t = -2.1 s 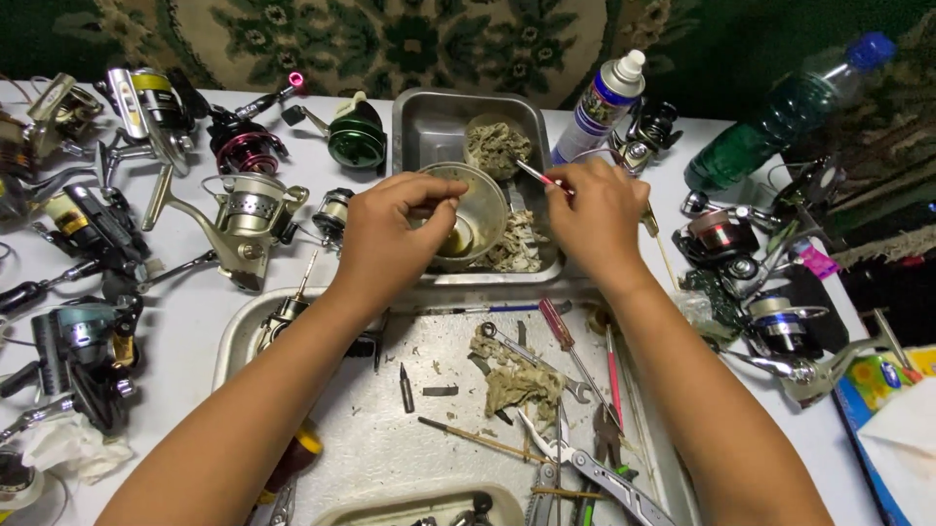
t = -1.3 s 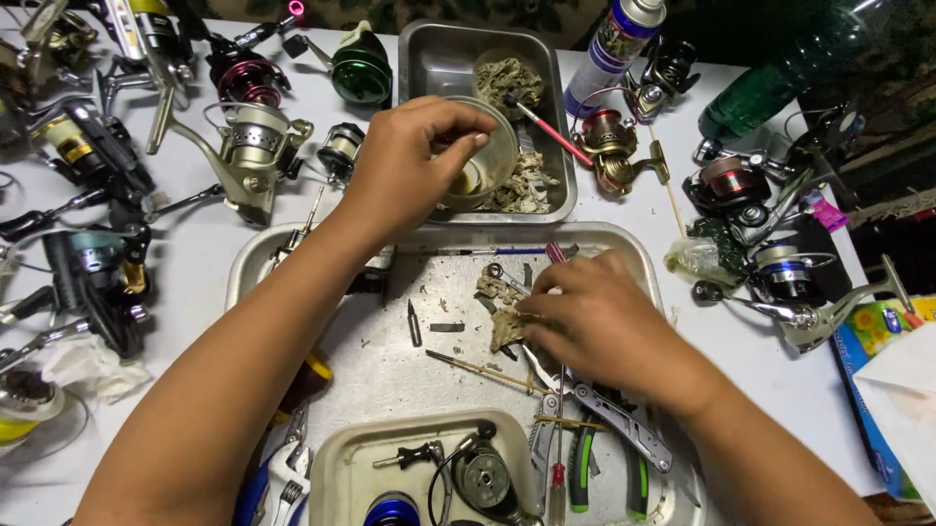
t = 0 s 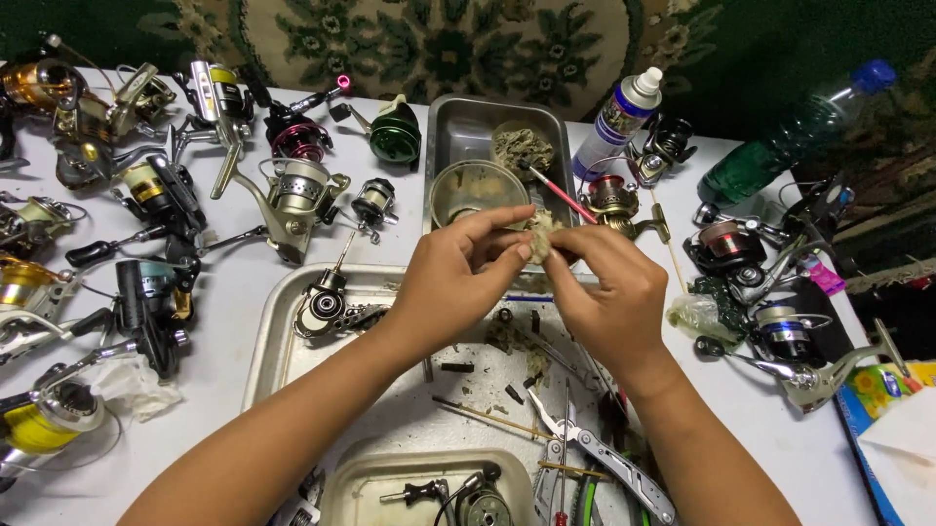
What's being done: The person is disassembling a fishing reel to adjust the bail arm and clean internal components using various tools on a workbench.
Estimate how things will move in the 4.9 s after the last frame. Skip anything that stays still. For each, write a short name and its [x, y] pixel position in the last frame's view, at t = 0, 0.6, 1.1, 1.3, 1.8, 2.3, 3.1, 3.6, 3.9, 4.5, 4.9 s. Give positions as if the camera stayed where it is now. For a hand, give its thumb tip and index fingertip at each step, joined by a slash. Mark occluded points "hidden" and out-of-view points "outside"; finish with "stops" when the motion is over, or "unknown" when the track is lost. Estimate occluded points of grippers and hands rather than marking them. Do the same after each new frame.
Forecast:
dirty crumpled rag: [540, 237] [508, 267] [520, 243] [520, 253] [540, 320] [576, 260] [504, 281] [457, 290] [463, 280] [568, 210] [533, 214]
left hand: [529, 251]/[534, 207] [507, 239]/[510, 169] [559, 356]/[576, 235] [553, 356]/[574, 244] [540, 367]/[566, 249] [539, 367]/[570, 269] [541, 356]/[563, 325] [538, 345]/[546, 326] [527, 343]/[506, 343] [552, 429]/[603, 374] [515, 440]/[468, 321]
right hand: [547, 249]/[540, 238] [517, 277]/[511, 264] [543, 265]/[530, 252] [533, 284]/[522, 285] [553, 282]/[553, 280] [599, 244]/[590, 239] [529, 303]/[515, 286] [478, 306]/[463, 291] [476, 314]/[470, 285] [579, 196]/[567, 178] [548, 222]/[550, 195]

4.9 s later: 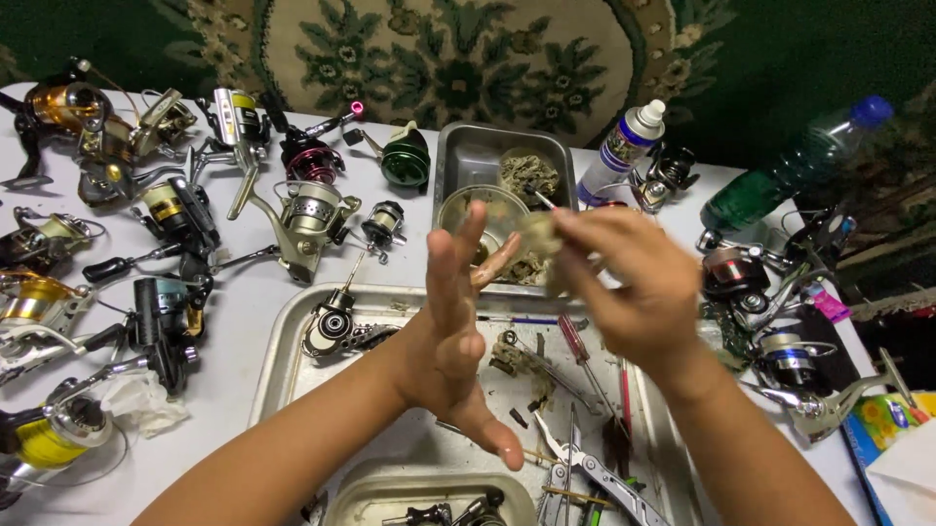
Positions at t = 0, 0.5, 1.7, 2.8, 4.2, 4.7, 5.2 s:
dirty crumpled rag: [541, 243] hidden [493, 321] [474, 261] [531, 323] [529, 326] [539, 329]
left hand: [522, 466]/[479, 347] [524, 474]/[504, 389] [386, 248]/[413, 171] [457, 245]/[451, 176] [532, 291]/[537, 272] [528, 289]/[543, 270] [533, 302]/[540, 289]
right hand: [555, 249]/[557, 224] [501, 298]/[481, 274] [501, 306]/[486, 287] [479, 298]/[471, 282] [547, 287]/[545, 274] [554, 279]/[544, 278] [554, 273]/[536, 280]

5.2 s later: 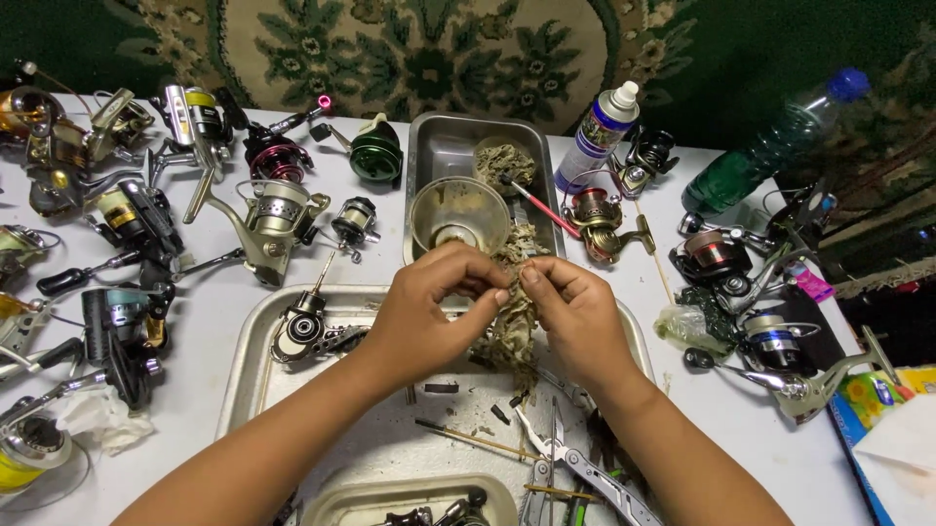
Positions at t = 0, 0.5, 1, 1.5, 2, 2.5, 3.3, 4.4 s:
dirty crumpled rag: [510, 321] [513, 326] [510, 321] [503, 316] [515, 337] [517, 343] [511, 332] [500, 335]
left hand: [503, 294]/[509, 280] [505, 290]/[512, 276] [505, 285]/[514, 270] [485, 265]/[494, 266] [506, 279]/[506, 274] [503, 286]/[501, 277] [504, 288]/[507, 276] [501, 297]/[512, 278]
right hand: [525, 263]/[507, 270] [521, 268]/[503, 279] [511, 277]/[504, 272] [506, 285]/[514, 275] [498, 286]/[504, 280] [506, 282]/[509, 279] [509, 284]/[511, 272] [520, 283]/[512, 291]

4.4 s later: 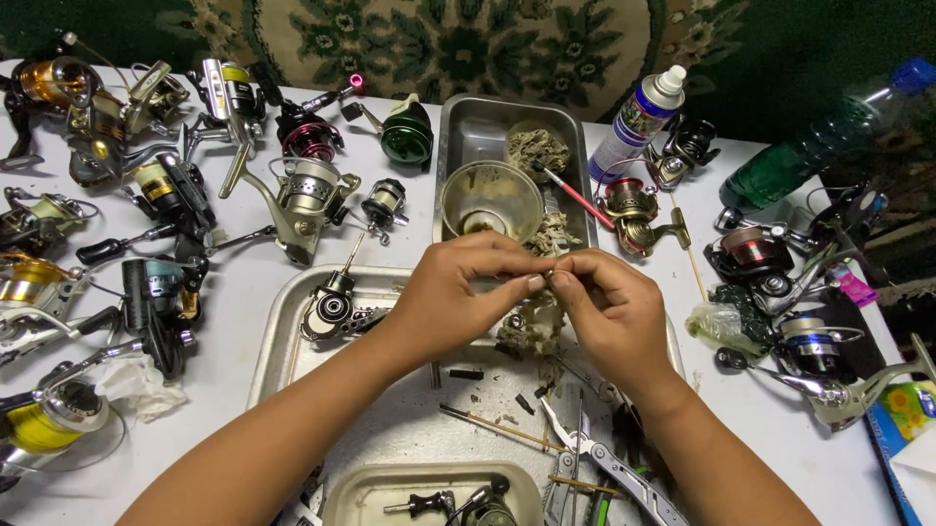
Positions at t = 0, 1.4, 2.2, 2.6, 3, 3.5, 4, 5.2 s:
dirty crumpled rag: [537, 324] [531, 331] [531, 331] [530, 321] [589, 352] [601, 418] stops
left hand: [536, 285]/[549, 266] [540, 287]/[538, 269] [547, 291]/[551, 267] [516, 245]/[523, 235] [493, 224]/[498, 216] [492, 275]/[514, 216] [433, 318]/[457, 252] [355, 325]/[342, 236]
right hand: [556, 272]/[547, 280] [547, 286]/[543, 294] [550, 282]/[545, 289] [545, 285]/[550, 274] [596, 333]/[584, 322] [552, 314]/[537, 262] [482, 317]/[475, 309] [545, 394]/[494, 324]

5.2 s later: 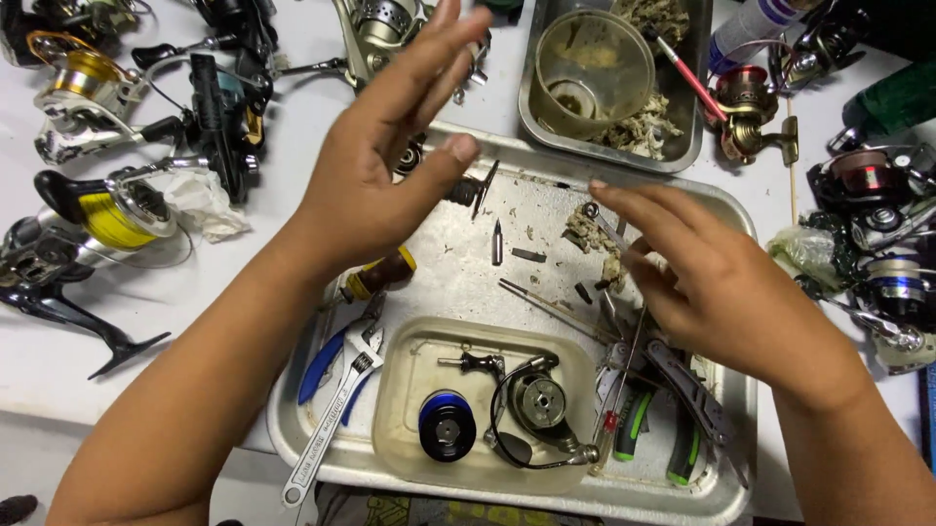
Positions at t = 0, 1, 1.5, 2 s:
black reel body with exposed shaft: [417, 161] [406, 166] [423, 177] [599, 166]
left hand: [475, 141]/[478, 24] [343, 83]/[335, 22] [341, 86]/[324, 18] [614, 158]/[633, 135]
right hand: [630, 275]/[596, 190] [471, 176]/[473, 177] [508, 181]/[490, 169] [715, 148]/[691, 128]

